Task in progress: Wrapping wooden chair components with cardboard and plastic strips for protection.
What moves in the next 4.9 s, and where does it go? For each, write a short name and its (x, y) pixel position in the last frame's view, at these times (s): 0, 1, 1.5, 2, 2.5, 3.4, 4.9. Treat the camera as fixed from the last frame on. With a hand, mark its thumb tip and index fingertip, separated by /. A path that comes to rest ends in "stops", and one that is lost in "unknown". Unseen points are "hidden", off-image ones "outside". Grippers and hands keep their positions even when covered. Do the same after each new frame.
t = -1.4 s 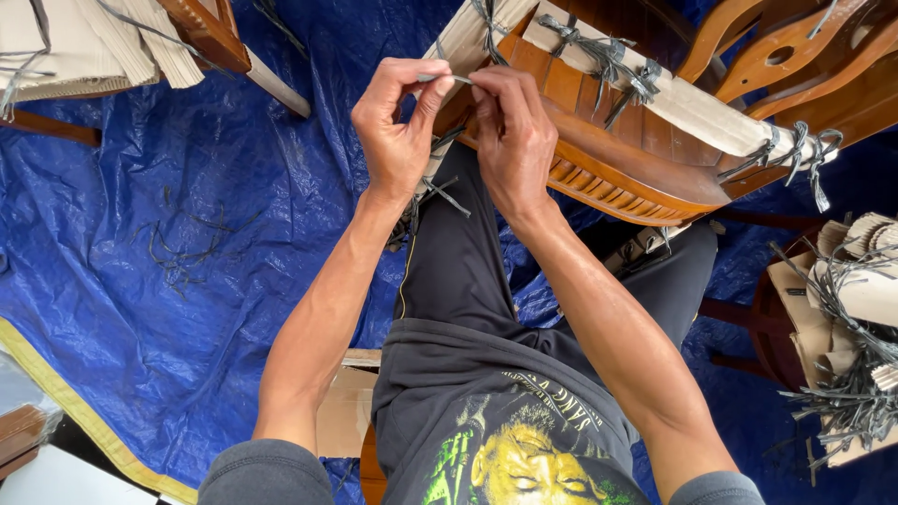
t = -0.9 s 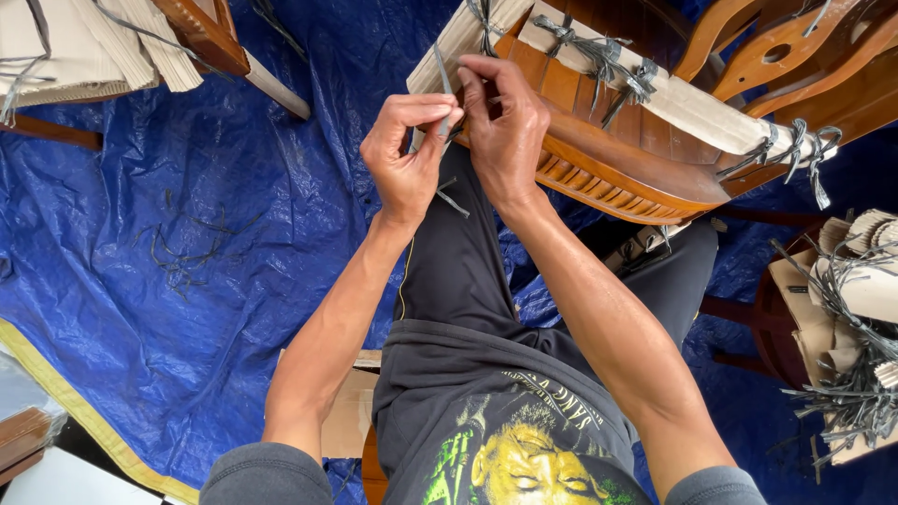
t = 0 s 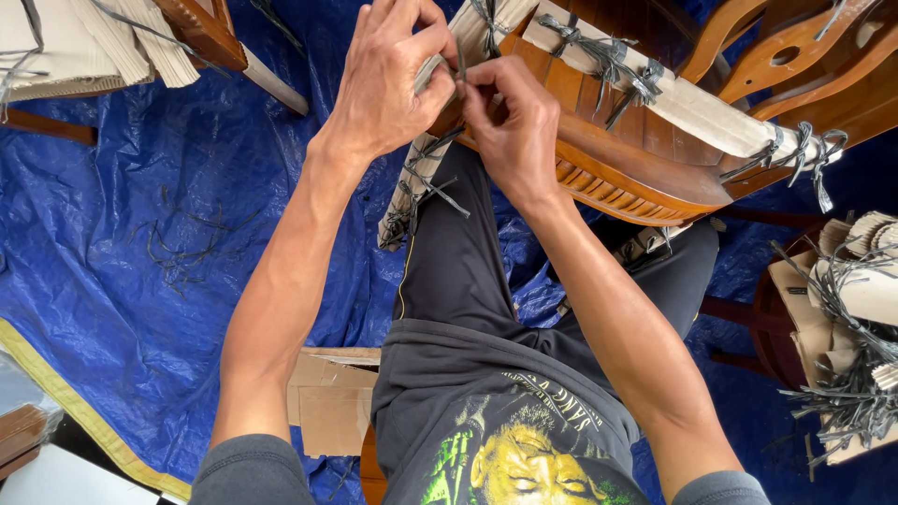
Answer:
dark gray plastic tying strip: (462, 73) (478, 60) (490, 71) (495, 74) (481, 75) (472, 66) (470, 65)
left hand: (436, 69)/(443, 64) (422, 18)/(439, 43) (434, 38)/(442, 52) (480, 75)/(479, 59) (466, 73)/(469, 67) (405, 38)/(410, 43) (458, 64)/(449, 60)
right hand: (463, 85)/(471, 83) (504, 81)/(510, 83) (508, 92)/(517, 97) (499, 89)/(506, 86) (492, 86)/(486, 65) (486, 74)/(477, 61) (471, 75)/(477, 55)

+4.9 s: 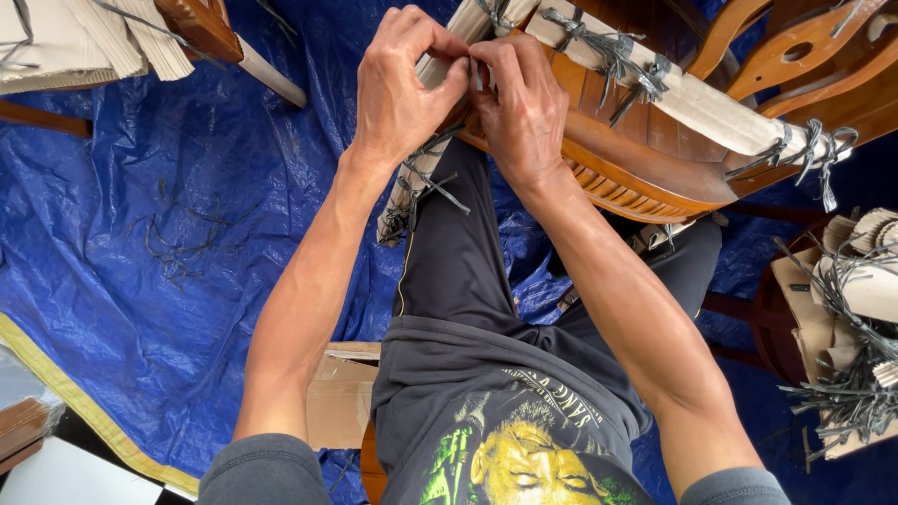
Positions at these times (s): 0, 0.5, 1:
left hand: (460, 62)/(452, 57) (469, 49)/(457, 57) (467, 45)/(470, 51)

